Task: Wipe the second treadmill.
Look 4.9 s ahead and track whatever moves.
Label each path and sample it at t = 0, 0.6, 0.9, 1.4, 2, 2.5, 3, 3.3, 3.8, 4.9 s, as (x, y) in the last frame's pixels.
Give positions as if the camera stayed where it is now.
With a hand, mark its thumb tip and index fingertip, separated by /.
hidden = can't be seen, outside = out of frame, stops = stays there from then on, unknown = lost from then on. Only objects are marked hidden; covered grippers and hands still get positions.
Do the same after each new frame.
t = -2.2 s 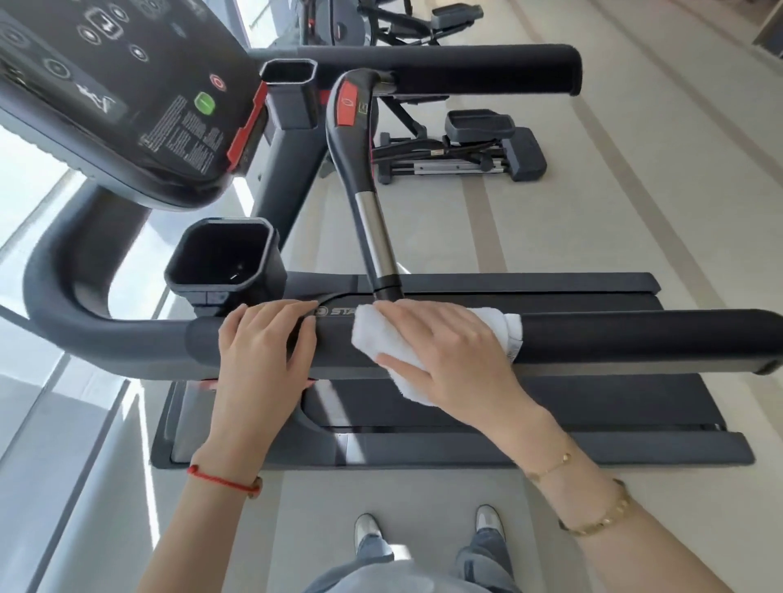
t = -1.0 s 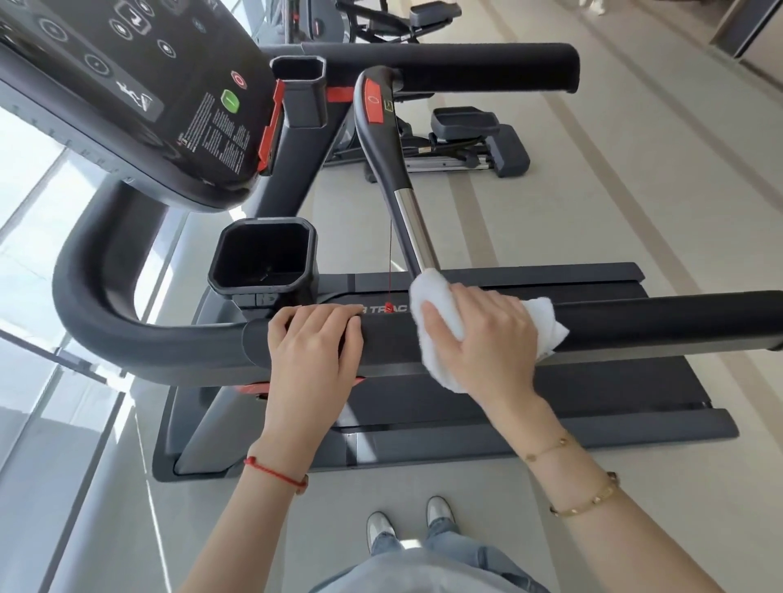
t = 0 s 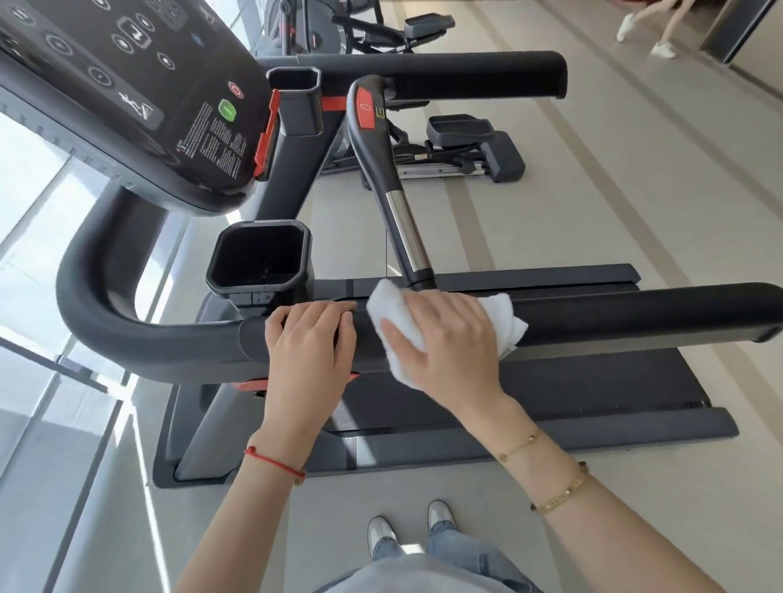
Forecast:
white cloth: (438, 331) (574, 318) (681, 311) (745, 318) (766, 318) (645, 315) (440, 328) (303, 338) (296, 339) (281, 247)
left hand: (338, 316)/(351, 313) (455, 314)/(456, 304) (556, 306)/(553, 299) (650, 298)/(636, 293) (671, 299)/(656, 291) (545, 311)/(540, 300) (340, 322)/(345, 302) (212, 318)/(225, 299) (203, 307)/(216, 299) (217, 255)/(214, 234)
right hand: (393, 312)/(410, 303) (540, 292)/(556, 311) (653, 282)/(664, 306) (713, 312)/(711, 290) (740, 297)/(726, 282) (614, 309)/(595, 286) (394, 324)/(399, 296) (248, 332)/(277, 303) (247, 344)/(269, 309) (255, 237)/(233, 211)

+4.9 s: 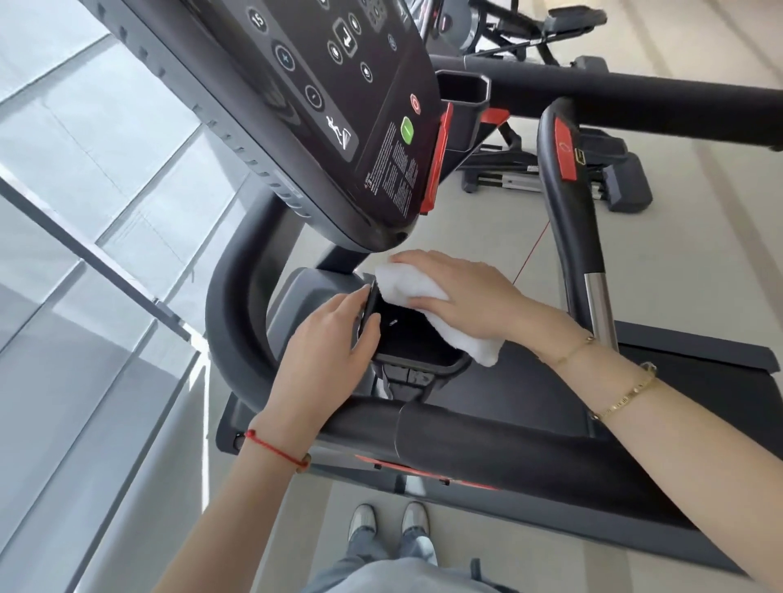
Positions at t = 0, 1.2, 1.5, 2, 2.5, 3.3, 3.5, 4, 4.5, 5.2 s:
white cloth: (438, 309) (463, 331) (470, 346) (454, 311) (466, 336) (449, 313) (432, 305) (449, 312) (461, 320) (449, 373)
left hand: (375, 313)/(372, 282) (378, 314)/(379, 290) (377, 314)/(374, 284) (376, 314)/(372, 283) (377, 315)/(373, 282) (373, 315)/(371, 285) (373, 315)/(370, 285) (374, 313)/(376, 283) (374, 315)/(375, 286) (336, 320)/(370, 294)
right hand: (412, 293)/(394, 257) (436, 301)/(451, 257) (445, 324)/(467, 268) (426, 293)/(413, 264) (441, 309)/(452, 266) (413, 286)/(416, 267) (395, 285)/(381, 269) (421, 286)/(427, 276) (439, 287)/(453, 268) (411, 373)/(432, 373)

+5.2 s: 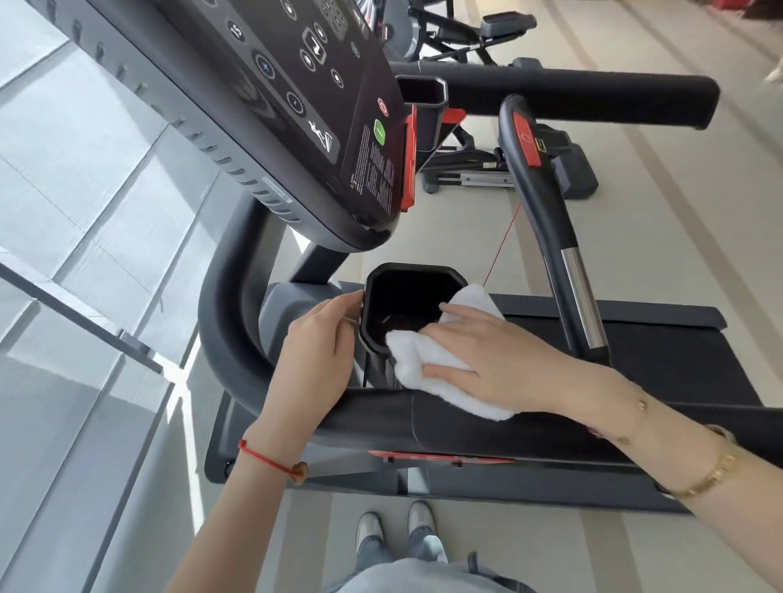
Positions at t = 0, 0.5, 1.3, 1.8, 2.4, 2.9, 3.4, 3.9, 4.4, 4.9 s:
white cloth: (453, 355) (449, 352) (465, 307) (450, 303) (457, 316) (449, 308) (458, 307) (453, 365) (465, 358) (448, 349)
left hand: (335, 320)/(365, 290) (357, 316)/(365, 289) (377, 309)/(366, 281) (379, 307)/(374, 281) (380, 309)/(376, 284) (378, 310)/(367, 282) (377, 309)/(364, 282) (357, 302)/(365, 278) (355, 311)/(368, 285) (355, 310)/(366, 283)
right hand: (418, 359)/(436, 359) (413, 365)/(431, 360) (430, 281)/(422, 261) (411, 281)/(415, 273) (431, 284)/(449, 258) (415, 281)/(415, 257) (424, 283)/(428, 270) (415, 358)/(411, 325) (426, 362)/(438, 356) (410, 361)/(421, 364)

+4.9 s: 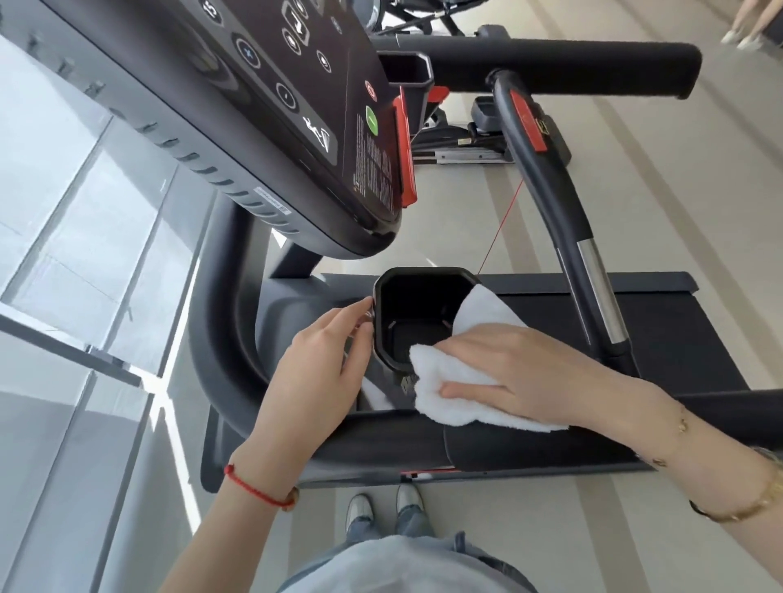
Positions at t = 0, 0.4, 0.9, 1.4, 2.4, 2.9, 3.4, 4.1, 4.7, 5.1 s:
white cloth: (477, 364) (435, 290) (429, 302) (477, 328) (423, 306) (470, 308) (469, 341) (471, 347) (479, 312) (474, 315)
left hand: (367, 326)/(375, 293) (395, 326)/(375, 289) (391, 326)/(373, 288) (394, 330)/(375, 291) (384, 339)/(363, 327) (385, 340)/(365, 302) (362, 315)/(370, 285) (371, 317)/(377, 278) (389, 319)/(371, 278) (390, 318)/(374, 277)
right hand: (440, 383)/(445, 380) (401, 292)/(387, 251) (388, 283)/(368, 269) (449, 294)/(462, 266) (388, 306)/(363, 309) (433, 289)/(428, 265) (412, 379)/(420, 359) (430, 383)/(424, 342) (440, 287)/(434, 260) (435, 288)/(429, 257)

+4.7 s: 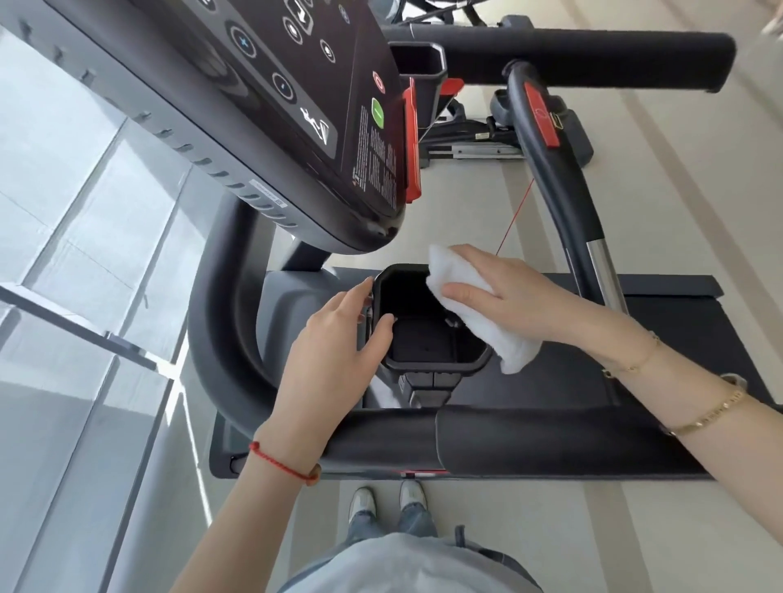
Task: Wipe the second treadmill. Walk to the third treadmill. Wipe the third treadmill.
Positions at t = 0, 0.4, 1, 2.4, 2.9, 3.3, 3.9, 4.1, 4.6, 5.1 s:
white cloth: (480, 311) (475, 313) (476, 332) outside outside hidden hidden hidden hidden hidden
left hand: (387, 314)/(371, 273) (388, 313)/(374, 272) (388, 312)/(376, 273) (507, 556)/(537, 502) outside outside unknown
right hand: (440, 284)/(437, 257) (436, 285)/(432, 253) (445, 302)/(462, 253) outside outside unknown

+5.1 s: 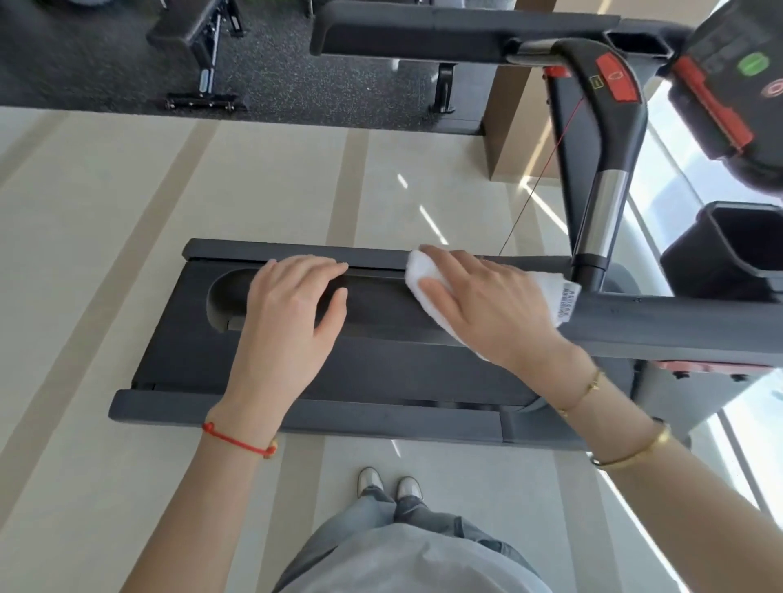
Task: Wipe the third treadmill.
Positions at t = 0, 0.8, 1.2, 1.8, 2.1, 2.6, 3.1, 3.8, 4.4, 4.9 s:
white cloth: (487, 300) (361, 298) (293, 291) (346, 302) (365, 303) (587, 322) (710, 331) outside (744, 339) (712, 342)
left hand: (336, 293)/(340, 271) (237, 289)/(247, 258) (231, 297)/(238, 270) (237, 289)/(249, 261) (287, 287)/(299, 272) (477, 293)/(481, 283) (612, 307)/(606, 296) (633, 311)/(626, 296) (610, 305)/(603, 289) (570, 302)/(565, 296)
right hand: (428, 278)/(427, 243) (321, 262)/(325, 239) (244, 258)/(255, 248) (312, 268)/(316, 245) (334, 258)/(342, 251) (574, 277)/(558, 271) (673, 303)/(653, 279) (757, 291)/(732, 281) (697, 332)/(694, 288) (678, 315)/(668, 281)

